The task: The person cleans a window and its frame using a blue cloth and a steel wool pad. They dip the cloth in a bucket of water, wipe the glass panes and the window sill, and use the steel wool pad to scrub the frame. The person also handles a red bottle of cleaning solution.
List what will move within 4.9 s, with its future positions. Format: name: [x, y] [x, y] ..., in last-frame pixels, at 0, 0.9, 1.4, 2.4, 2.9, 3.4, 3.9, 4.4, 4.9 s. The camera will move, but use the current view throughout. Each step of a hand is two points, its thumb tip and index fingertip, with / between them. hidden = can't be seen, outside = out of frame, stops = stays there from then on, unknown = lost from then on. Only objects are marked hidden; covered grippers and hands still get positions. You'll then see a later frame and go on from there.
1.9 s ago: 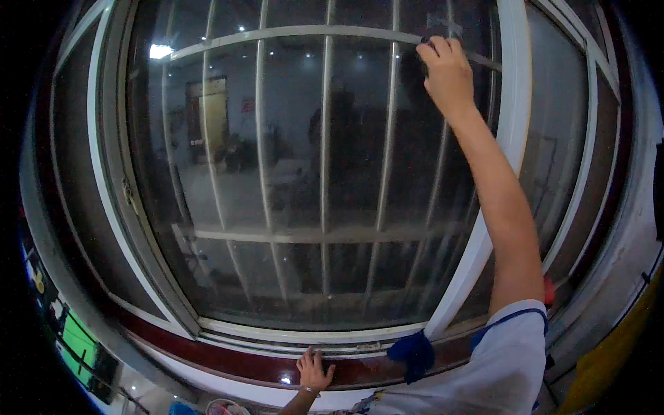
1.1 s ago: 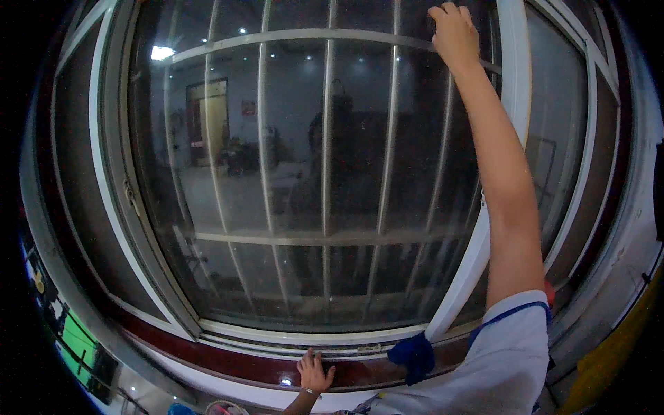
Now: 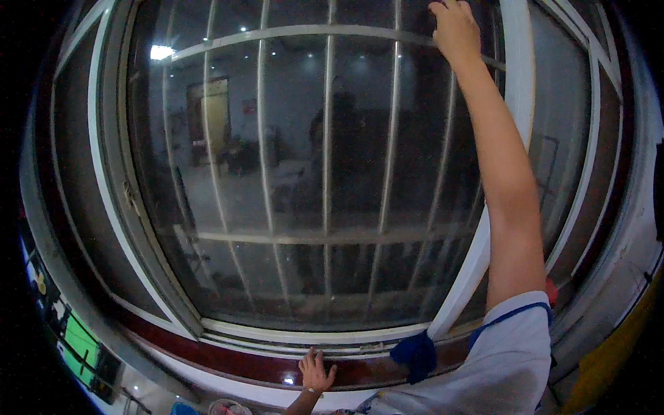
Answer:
steel wool pad: hidden hidden hidden hidden [441, 47] [448, 42] [453, 37] [454, 45] [454, 52]
right hand: [444, 29]/[433, 10] [438, 40]/[426, 23] [443, 35]/[431, 14] [445, 31]/[435, 14] [444, 57]/[431, 36] [458, 35]/[444, 12] [458, 49]/[448, 31] [454, 42]/[443, 24] [463, 35]/[453, 16]

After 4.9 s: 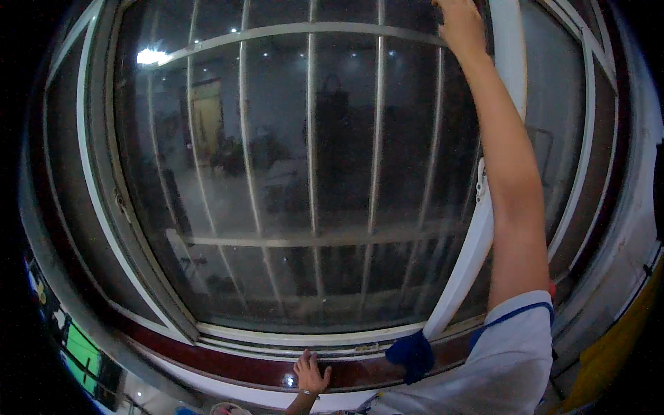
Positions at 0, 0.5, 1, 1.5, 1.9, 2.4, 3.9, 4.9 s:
steel wool pad: [438, 46] [438, 54] [439, 25] [439, 37] [439, 47] [439, 59] [452, 54] [403, 28]
right hand: [447, 29]/[436, 9] [446, 50]/[437, 33] [449, 39]/[442, 16] [462, 33]/[451, 11] [463, 36]/[454, 13] [446, 52]/[439, 31] [455, 54]/[444, 30] [435, 27]/[431, 13]

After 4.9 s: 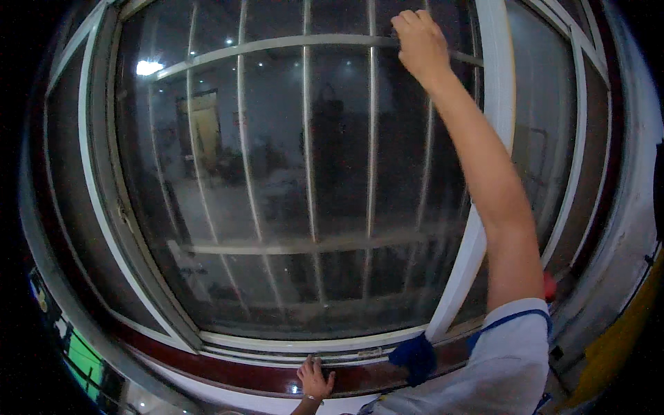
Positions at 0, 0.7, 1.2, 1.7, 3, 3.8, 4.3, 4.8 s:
steel wool pad: [398, 33] [451, 38] [439, 29] [427, 21] [339, 383] [287, 376] stops
blue cloth: [414, 358] [414, 358] [414, 358] [414, 358] [417, 353] [399, 334] [390, 285] [398, 276]
left hand: [335, 372]/[319, 358] [335, 371]/[318, 358] [333, 371]/[315, 358] [335, 372]/[317, 358] [341, 392]/[329, 375] [284, 384]/[275, 363] [286, 390]/[266, 369] [287, 392]/[269, 373]
right hand: [430, 31]/[425, 17] [444, 45]/[443, 29] [387, 8]/[388, 4] [429, 28]/[428, 6] [382, 366]/[392, 347] [416, 313]/[415, 312] [398, 278]/[398, 272] [378, 284]/[393, 267]

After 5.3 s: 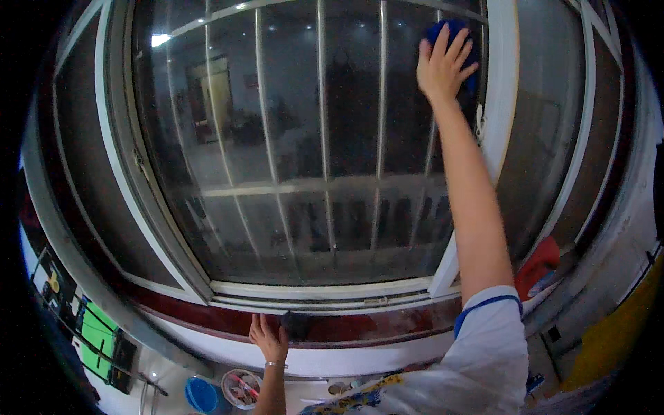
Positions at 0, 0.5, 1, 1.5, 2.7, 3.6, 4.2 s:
blue cloth: [449, 44] [293, 4] outside [206, 15] outside [245, 240] [347, 245]
left hand: [280, 330]/[261, 314] [266, 325]/[246, 313] [265, 328]/[246, 315] [243, 335]/[224, 323] [221, 344]/[204, 334] [240, 369]/[224, 357] [264, 374]/[250, 361]
right hand: [423, 44]/[447, 28] [297, 14]/outside outside [215, 21]/[220, 0] outside [241, 251]/[229, 243] [321, 263]/[323, 250]

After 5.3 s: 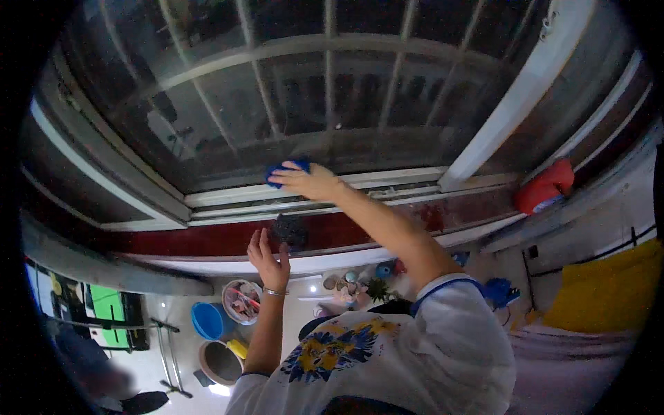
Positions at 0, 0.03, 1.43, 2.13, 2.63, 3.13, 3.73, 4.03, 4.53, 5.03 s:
steel wool pad: [290, 231] [290, 231] [266, 250] [266, 251] [294, 256] [277, 263] [299, 259] [291, 263] [294, 259] [301, 257]
blue cloth: [287, 172] [284, 176] [365, 204] [313, 231] [440, 204] [332, 235] [388, 206] [314, 228] [454, 199] [387, 214]
left hand: [282, 247]/[265, 229] [282, 245]/[266, 227] [264, 254]/[251, 245] [265, 258]/[250, 248] [292, 260]/[278, 250] [275, 267]/[261, 258] [296, 264]/[282, 255] [288, 268]/[275, 257] [290, 266]/[277, 255] [299, 261]/[286, 250]
right hand: [294, 189]/[280, 182] [295, 191]/[280, 186] [374, 209]/[363, 197] [314, 241]/[308, 228] [439, 211]/[436, 197] [336, 241]/[334, 232] [391, 213]/[391, 202] [314, 233]/[310, 223] [450, 204]/[449, 195] [390, 221]/[382, 211]

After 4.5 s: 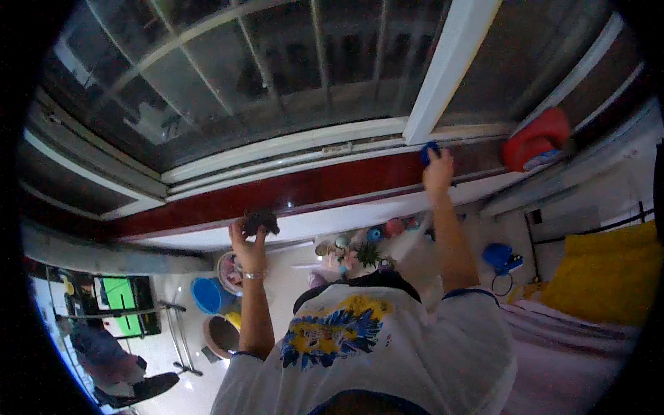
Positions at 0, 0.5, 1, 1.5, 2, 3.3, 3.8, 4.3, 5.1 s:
steel wool pad: [260, 223] [265, 221] [372, 180] [377, 173] [382, 169] [382, 169] [382, 169] [382, 169] hidden
blue cloth: [430, 155] [354, 172] [450, 151] [458, 151] [483, 150] [480, 156] stops
red cut-open detergent bottle: [536, 142] [536, 142] [536, 142] [536, 142] [536, 142] [540, 152] [485, 172] [286, 249] [288, 284]
left hand: [259, 230]/[245, 220] [265, 225]/[251, 214] [367, 185]/[361, 169] [373, 178]/[369, 156] [500, 150]/[496, 124] [523, 152]/[523, 140] [458, 182]/[457, 163] [270, 272]/[261, 249] [294, 301]/[285, 301]
right hand: [427, 160]/[426, 150] [361, 180]/[351, 169] [450, 163]/[446, 150] [459, 160]/[455, 150] [467, 169]/[469, 155] [558, 161]/[559, 164] [521, 173]/[520, 170] [342, 228]/[345, 223] [302, 265]/[303, 263]

